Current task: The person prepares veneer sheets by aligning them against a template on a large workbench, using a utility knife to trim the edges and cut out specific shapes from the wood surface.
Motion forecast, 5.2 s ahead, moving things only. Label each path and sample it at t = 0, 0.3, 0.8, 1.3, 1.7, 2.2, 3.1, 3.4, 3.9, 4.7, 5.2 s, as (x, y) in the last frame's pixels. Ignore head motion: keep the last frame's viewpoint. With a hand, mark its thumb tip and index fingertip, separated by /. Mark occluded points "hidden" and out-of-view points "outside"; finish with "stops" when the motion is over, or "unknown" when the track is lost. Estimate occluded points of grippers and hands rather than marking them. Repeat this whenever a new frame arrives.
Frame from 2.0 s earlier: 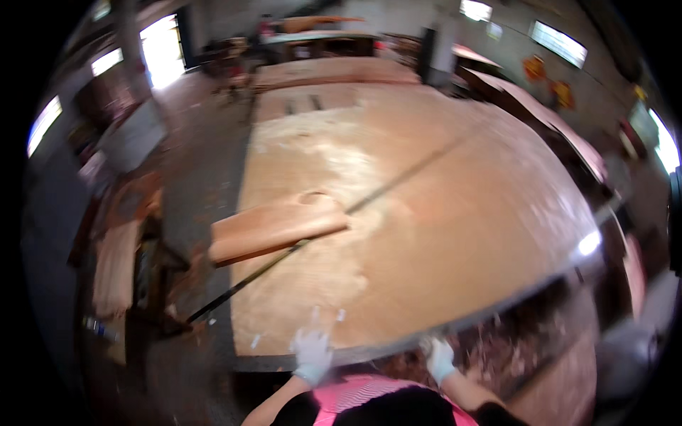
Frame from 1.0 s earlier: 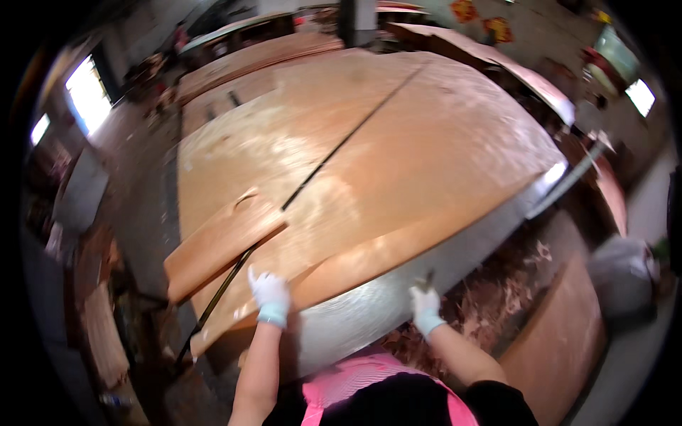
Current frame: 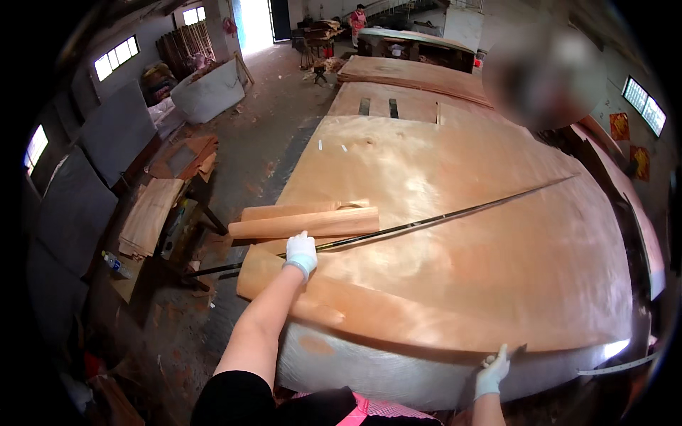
large veneer sheet: (464, 234) (471, 253) (478, 344) (476, 343) (463, 333) (489, 331) (487, 335) (469, 337) (457, 319) (442, 321) (480, 300)
small veneer sheet: (304, 223) (311, 224) (272, 283) (263, 287) (268, 292) (276, 306) (257, 325) (265, 330) (264, 335) (283, 356) (288, 335)
long black rod: (389, 231) (406, 241) (414, 274) (405, 274) (412, 277) (440, 279) (441, 293) (423, 322) (436, 339) (452, 341) (459, 340)
utility knife: (492, 362) (480, 384) (460, 416) outside (455, 402) (465, 406) (442, 416) (446, 405) (459, 398) (387, 369) (390, 375)
left hand: (310, 251)/(309, 246) (324, 265)/(323, 258) (296, 321)/(296, 314) (299, 318)/(298, 312) (302, 325)/(297, 321) (306, 342)/(302, 338) (287, 357)/(284, 351) (308, 367)/(306, 362) (327, 388)/(324, 383) (302, 346)/(296, 329) (253, 309)/(251, 305)
right hand: (502, 346)/(497, 350) (507, 380)/(501, 381) outside outside (459, 394)/(442, 399) (468, 396)/(455, 401) (444, 410)/(429, 420) (448, 398)/(432, 407) (458, 391)/(450, 397) (377, 365)/(373, 373) (384, 369)/(379, 376)

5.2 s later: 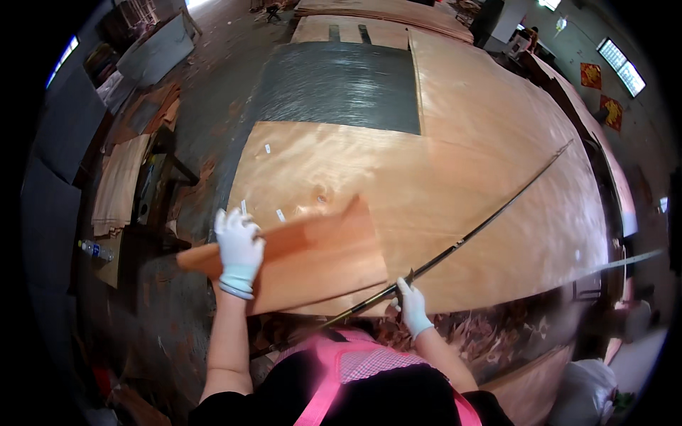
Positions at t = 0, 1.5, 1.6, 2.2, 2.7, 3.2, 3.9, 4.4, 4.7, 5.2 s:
small veneer sheet: (302, 259) (300, 177) (303, 174) (303, 173) (303, 173) (303, 173) (303, 173) (295, 177) (296, 154) (284, 184)
long black rod: (458, 244) (410, 127) stops
utility knife: (406, 283) (411, 273) (432, 278) (587, 272) (539, 287) (496, 322) (412, 279) (395, 248) (406, 220) (370, 204)
long white paper tape: (620, 262) (620, 262) (620, 262) (620, 262) (623, 260) (633, 257) (606, 234) (565, 206) stops
short white tape piece: hidden hidden hidden hidden hidden hidden (389, 276) (324, 247) (287, 230) (238, 204)
left hand: (260, 238)/(257, 233) (297, 234)/(290, 207) (293, 234)/(288, 214) (401, 274)/(407, 262) (469, 271)/(470, 259) (512, 267)/(514, 260) (381, 288)/(380, 290) (279, 235)/(279, 221) (255, 195)/(258, 184) (246, 221)/(244, 220)
right hand: (400, 277)/(395, 286) (405, 266)/(399, 265) (425, 271)/(419, 270) (586, 262)/(583, 263) (532, 275)/(530, 278) (492, 304)/(491, 306) (409, 272)/(405, 266) (388, 240)/(382, 240) (403, 200)/(394, 208) (354, 208)/(357, 214)

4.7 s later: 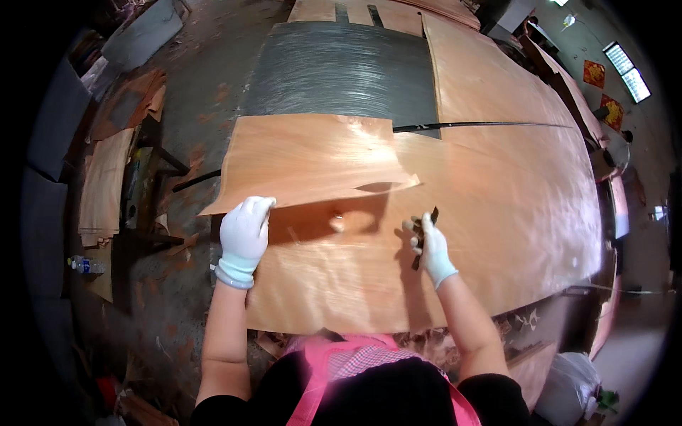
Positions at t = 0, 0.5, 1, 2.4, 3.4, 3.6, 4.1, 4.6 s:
small veneer sheet: (311, 162) (291, 187) (287, 187) (287, 187) (287, 187) (287, 187) (290, 164) (290, 146)
utility knife: (426, 234) (387, 214) (381, 215) (332, 215) (349, 236) (351, 236) (364, 233) (363, 235)
short white tape piece: (303, 250) (242, 218) hidden (308, 192) (306, 193) (293, 198) (247, 208) (308, 181)
left hand: (267, 217)/(270, 205) (253, 237)/(251, 235) (327, 228)/(316, 211) (331, 223)/(303, 205) (327, 220)/(300, 203) (307, 227)/(288, 213) (251, 208)/(249, 199) (305, 201)/(302, 192)
right hand: (424, 214)/(413, 220) (370, 218)/(372, 223) (372, 220)/(375, 212) (345, 211)/(324, 214) (355, 233)/(341, 222) (358, 238)/(349, 231) (363, 235)/(350, 226) (352, 235)/(341, 224)

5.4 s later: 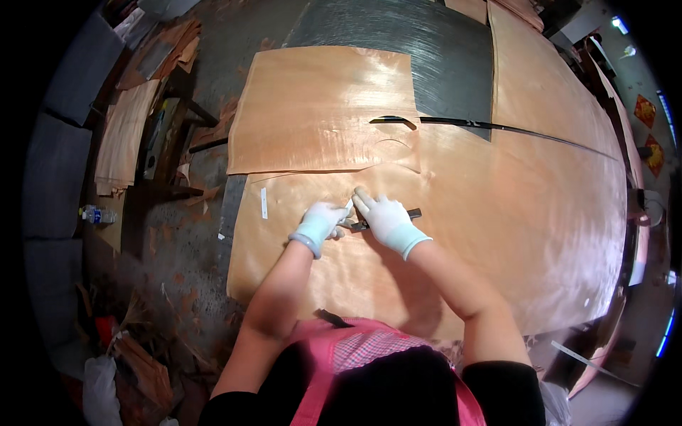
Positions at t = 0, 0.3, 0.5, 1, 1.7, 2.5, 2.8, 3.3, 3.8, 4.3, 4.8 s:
small veneer sheet: (322, 110) (322, 110) (322, 110) (322, 110) (326, 109) (369, 49) (491, 142) (584, 237) (587, 263) (580, 275) (587, 288)
utility knife: (384, 220) (386, 222) (387, 221) (378, 268) (381, 260) hidden hidden (467, 380) (521, 364) (551, 338) (580, 308)
short white tape piece: hidden (337, 226) (327, 221) (382, 214) (378, 214) (379, 220) hidden hidden hidden hidden hidden
left hand: (348, 210)/(348, 218) (339, 234)/(337, 238) (316, 224)/(306, 226) (371, 220)/(372, 227) (326, 193)/(311, 168) (278, 49)/(311, 15) (474, 175)/(490, 158) (562, 264)/(569, 258) (562, 289)/(569, 282) (554, 303)/(562, 293) (563, 313)/(570, 306)
right hand: (372, 221)/(357, 196) (372, 227)/(350, 211) (371, 227)/(347, 215) (385, 267)/(368, 248) (371, 264)/(358, 236) (405, 327)/(408, 301) (441, 355)/(448, 336) (465, 384)/(472, 373) (518, 367)/(525, 358) (549, 341)/(552, 331) (580, 307)/(577, 303)

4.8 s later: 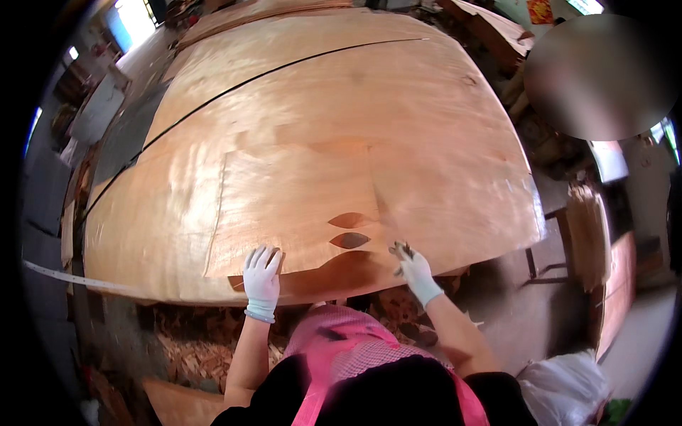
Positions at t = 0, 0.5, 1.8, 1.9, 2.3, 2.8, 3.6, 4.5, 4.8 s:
small veneer sheet: (298, 211) (307, 234) (303, 238) stops
utility knife: (405, 252) (399, 243) (365, 261) (376, 257) (350, 234) (375, 240) (413, 249) (377, 250) (373, 250)
left hand: (273, 269)/(278, 253) (297, 296)/(289, 278) (331, 246)/(311, 231) (337, 246)/(312, 231) (341, 249)/(305, 231) (340, 253)/(337, 224) (339, 244)/(333, 218) (326, 366)/(336, 343) (318, 350)/(322, 335)
right hand: (396, 250)/(393, 246) (383, 243)/(388, 249) (386, 271)/(366, 253) (400, 255)/(375, 247) (368, 229)/(345, 233) (397, 237)/(371, 223) (411, 257)/(413, 232) (388, 250)/(370, 237) (384, 250)/(367, 237)

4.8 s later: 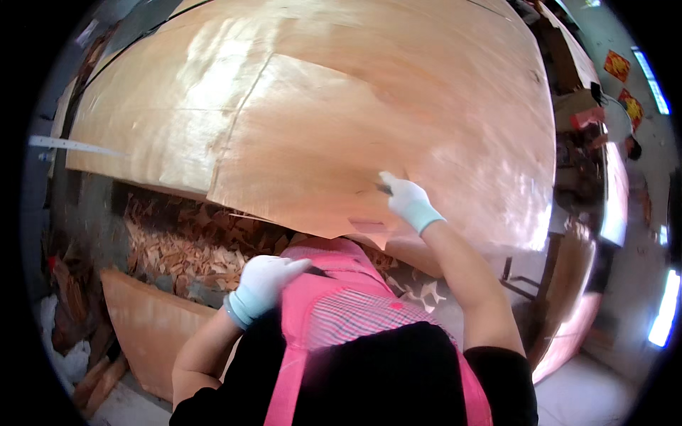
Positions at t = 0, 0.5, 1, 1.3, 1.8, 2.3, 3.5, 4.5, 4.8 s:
left hand: (295, 281)/(306, 266) (249, 295)/(249, 285) (238, 314)/(244, 305) (298, 268)/(319, 245) (426, 342)/(436, 336) (412, 337)/(432, 328) (258, 276)/(271, 272) (315, 259)/(316, 256) (328, 251)/(324, 245)

